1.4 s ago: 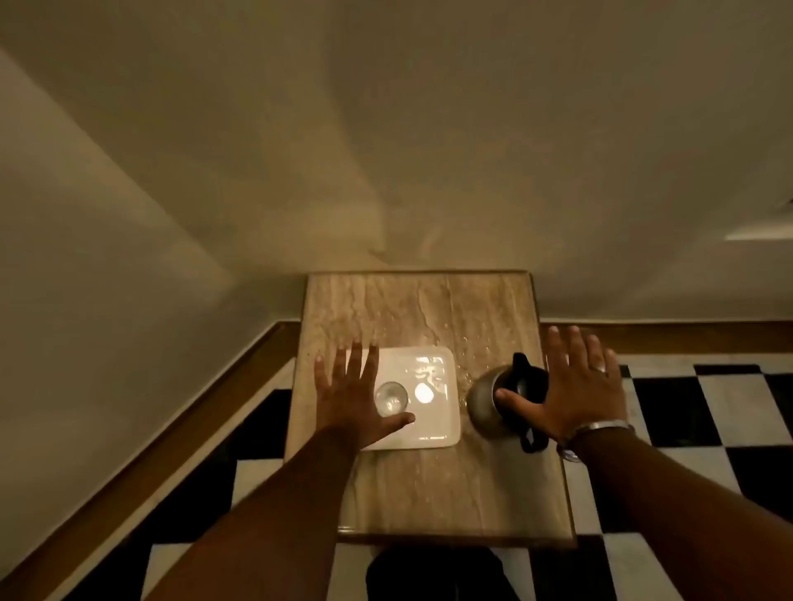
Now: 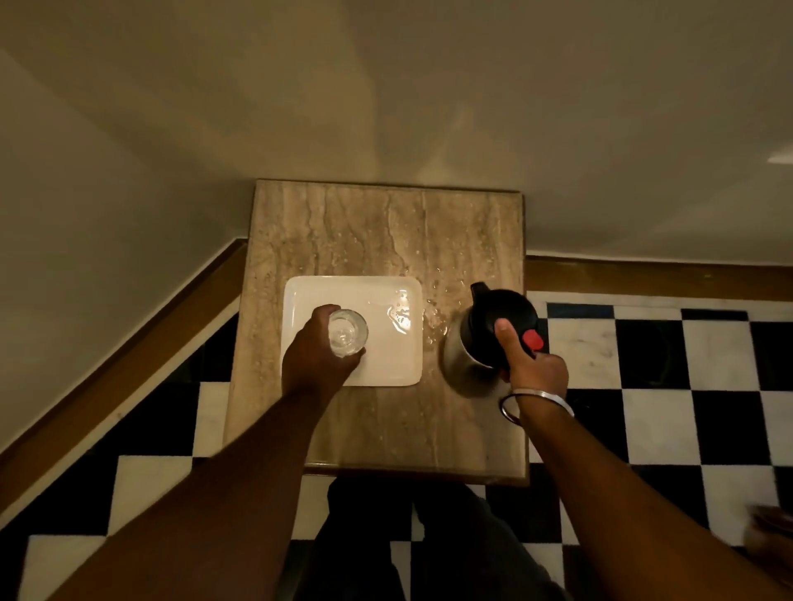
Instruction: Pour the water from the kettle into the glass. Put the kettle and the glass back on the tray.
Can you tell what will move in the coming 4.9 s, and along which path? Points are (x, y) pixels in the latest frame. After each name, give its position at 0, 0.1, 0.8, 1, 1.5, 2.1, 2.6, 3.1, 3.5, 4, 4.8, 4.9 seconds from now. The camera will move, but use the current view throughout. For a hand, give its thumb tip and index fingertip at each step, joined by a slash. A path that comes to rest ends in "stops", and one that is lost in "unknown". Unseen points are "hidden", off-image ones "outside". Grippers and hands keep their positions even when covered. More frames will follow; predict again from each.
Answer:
clear drinking glass: (346, 332) (347, 334) (337, 310) (296, 286) (232, 282) (169, 326) (195, 330) (230, 319) (248, 312) (251, 296) (309, 270) (317, 281)
steel kettle with black lid: (488, 341) (494, 343) (574, 394) hidden hidden hidden hidden hidden hidden hidden (642, 436) (634, 387)
left hand: (367, 352)/(337, 310) (371, 356)/(339, 309) (370, 354)/(329, 261) (341, 334)/(293, 219) (287, 344)/(218, 170) (269, 413)/(167, 156) (307, 417)/(189, 152) (339, 408)/(218, 133) (356, 408)/(251, 137) (355, 403)/(260, 152) (367, 324)/(291, 221) (378, 324)/(302, 235)
right hand: (496, 322)/(504, 358) (503, 331)/(513, 373) (544, 397)/(691, 393) unknown

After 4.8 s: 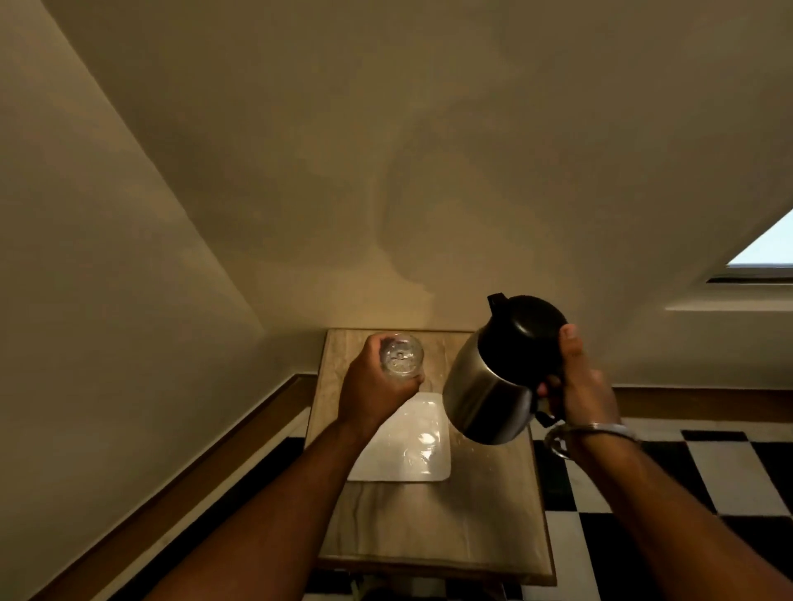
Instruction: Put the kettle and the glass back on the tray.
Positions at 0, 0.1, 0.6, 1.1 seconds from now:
clear drinking glass: (401, 357) (401, 364) (395, 412) (394, 431)
steel kettle with black lid: (504, 371) (518, 376) (506, 417) (491, 429)
left hand: (426, 381)/(392, 338) (430, 385)/(394, 345) (414, 427)/(392, 396) (409, 446)/(390, 417)
right hand: (566, 326)/(538, 379) (572, 343)/(541, 388) (547, 420)/(516, 443) (529, 441)/(503, 460)

